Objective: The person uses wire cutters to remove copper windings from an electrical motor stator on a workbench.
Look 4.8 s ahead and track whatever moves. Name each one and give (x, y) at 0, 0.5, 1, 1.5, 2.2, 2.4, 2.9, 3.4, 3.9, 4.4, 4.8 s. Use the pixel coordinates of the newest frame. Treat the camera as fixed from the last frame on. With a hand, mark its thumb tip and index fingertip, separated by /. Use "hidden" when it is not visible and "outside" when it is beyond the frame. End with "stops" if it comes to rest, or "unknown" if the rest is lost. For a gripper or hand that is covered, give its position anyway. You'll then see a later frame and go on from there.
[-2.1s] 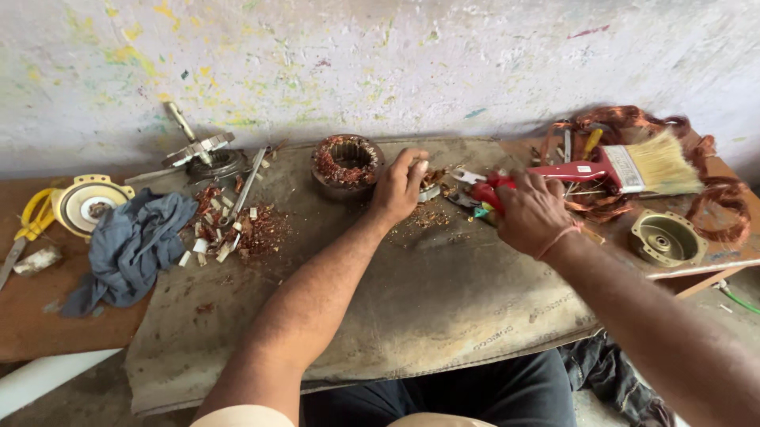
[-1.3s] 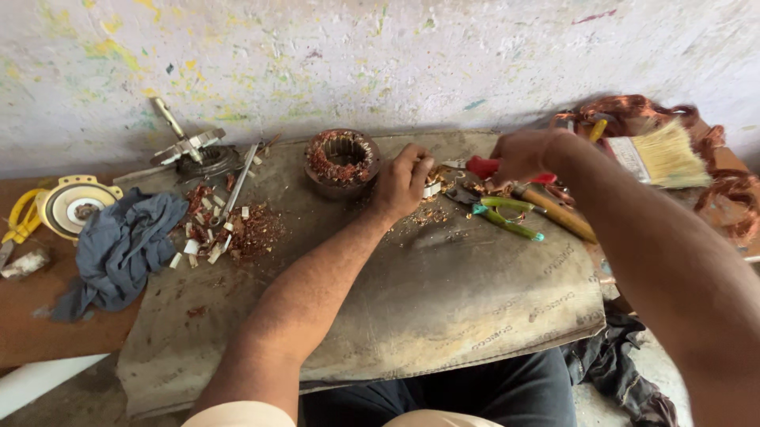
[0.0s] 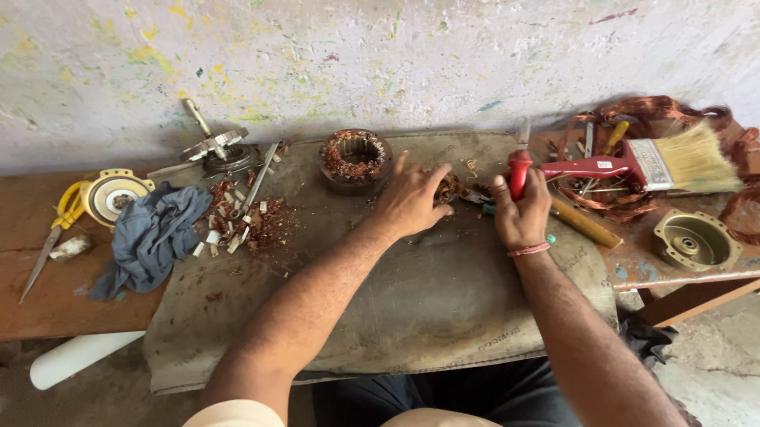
red-handled wire cutters: (519, 165) (500, 165) (490, 168) stops
left hand: (454, 214)/(453, 160) (450, 212)/(438, 173) (450, 210)/(439, 181) (450, 211)/(435, 186) (437, 216)/(448, 179) (440, 214)/(447, 184) (439, 210)/(430, 190) (450, 200)/(436, 173) (445, 187)/(437, 178) (436, 179)/(436, 177) (437, 187)/(427, 167)
right hand: (496, 175)/(511, 173) (480, 181)/(494, 179) (472, 187)/(487, 181) (473, 189)/(489, 184) (471, 188)/(488, 183) (472, 189)/(487, 182) (470, 191)/(485, 180) (469, 189)/(487, 184) (469, 190)/(485, 180) stops

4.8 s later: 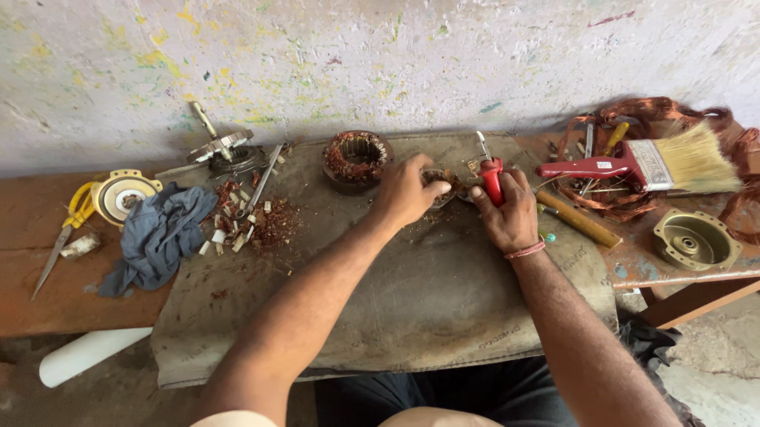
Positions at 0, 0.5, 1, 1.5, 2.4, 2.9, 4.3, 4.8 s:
red-handled wire cutters: (490, 170) (505, 167) (494, 181) (473, 191) (473, 199) (481, 200) (482, 195) (497, 189)
left hand: (440, 189)/(430, 171) (414, 198)/(455, 161) (436, 215)/(433, 152) (438, 214)/(431, 153) (446, 197)/(428, 142) (447, 161)/(441, 136) (438, 162)/(443, 153) (432, 162)/(437, 151)
right hand: (474, 190)/(489, 179) (488, 186)/(497, 179) (508, 203)/(501, 179) (483, 216)/(494, 192) (482, 241)/(477, 219) (482, 240)/(477, 221) (493, 234)/(489, 230) (519, 216)/(508, 201)

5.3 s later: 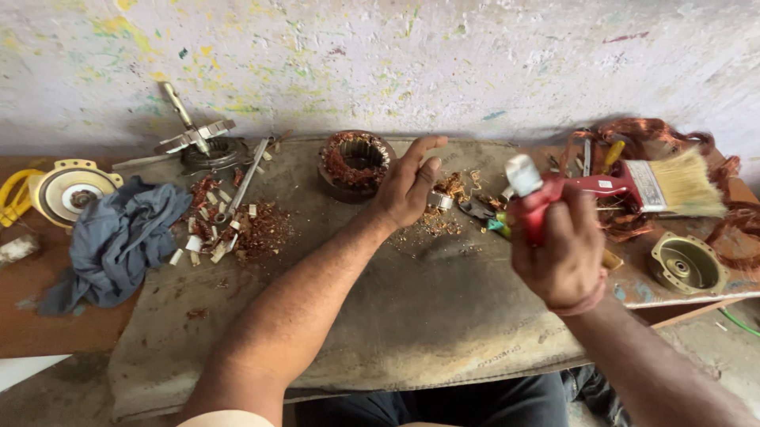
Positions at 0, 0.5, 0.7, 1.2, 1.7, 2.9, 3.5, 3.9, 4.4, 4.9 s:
red-handled wire cutters: (534, 198) (495, 208) (532, 193) (484, 211) (514, 203) (480, 216) (508, 205) (494, 217) (486, 219) (486, 214)
left hand: (435, 158)/(444, 140) (439, 169)/(448, 145) (440, 161)/(449, 141) (448, 169)/(456, 144) (441, 173)/(451, 144) (443, 169)/(453, 151) (445, 175)/(452, 162) (444, 177)/(450, 159) (448, 182)/(455, 164) (447, 184)/(456, 166)
right hand: (521, 203)/(535, 202) (504, 223)/(512, 220) (527, 199)/(541, 183) (493, 224)/(492, 218) (515, 242)/(513, 214) (480, 254)/(483, 223) (521, 233)/(515, 231) (503, 249)/(506, 224) (496, 247)/(499, 231) (507, 235)/(500, 224)

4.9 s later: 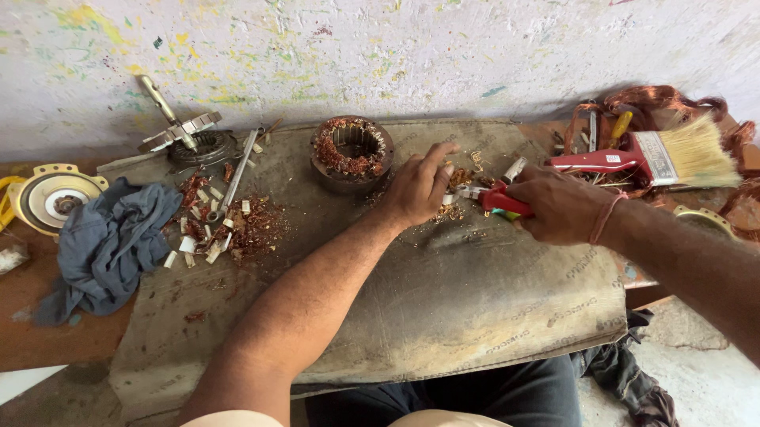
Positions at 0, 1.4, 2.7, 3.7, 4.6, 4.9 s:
left hand: (450, 167)/(459, 147) (449, 162)/(455, 161) (443, 157)/(448, 159) (450, 167)/(457, 163) (455, 162)/(460, 158) (446, 152)/(451, 154)
right hand: (515, 218)/(508, 207) (508, 208)/(512, 183) (499, 218)/(506, 198) (506, 233)/(501, 207) (496, 229)/(505, 226) (485, 226)/(496, 238)

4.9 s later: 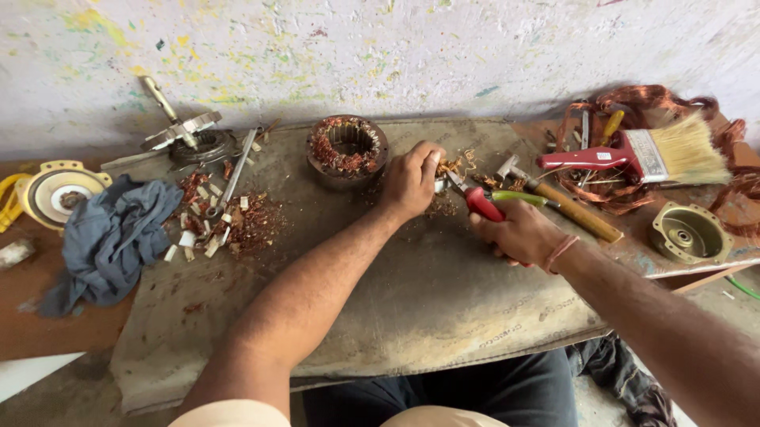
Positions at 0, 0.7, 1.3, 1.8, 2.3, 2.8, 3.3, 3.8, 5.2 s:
left hand: (437, 151)/(441, 153) (442, 162)/(449, 161) (443, 167)/(452, 165) (441, 170)/(452, 165) (444, 172)/(460, 164) (439, 161)/(444, 157) (442, 163)/(447, 164) (445, 164)/(450, 165) (449, 171)/(452, 171)
right hand: (476, 222)/(488, 234) (502, 233)/(503, 208) (496, 226)/(488, 205) (501, 217)/(501, 197) (490, 213)/(490, 206) (485, 227)/(484, 213) (493, 240)/(496, 215) (486, 234)/(490, 213) (511, 202)/(518, 190)

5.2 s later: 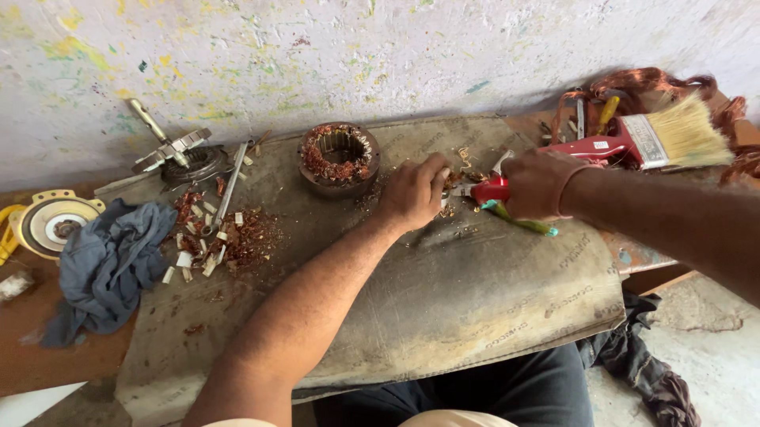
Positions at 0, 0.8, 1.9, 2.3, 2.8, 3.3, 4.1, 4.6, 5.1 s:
red-handled wire cutters: (484, 191) (476, 201) (492, 200) (486, 204) (484, 203) (480, 197) (482, 204) (486, 202) (525, 197)
left hand: (445, 173)/(449, 173) (437, 159)/(441, 164) (432, 176)/(448, 166) (430, 176)/(447, 164) (430, 179)/(447, 167) (430, 187)/(446, 176) (441, 168)/(448, 160) (437, 159)/(440, 150) (441, 153)/(439, 157)
right hand: (510, 201)/(517, 189) (477, 229)/(499, 217) (517, 225)/(505, 209) (501, 236)/(510, 221) (510, 229)/(507, 216) (508, 216)/(510, 214) (498, 228)/(502, 207) (486, 224)/(499, 201) (533, 205)/(519, 202)

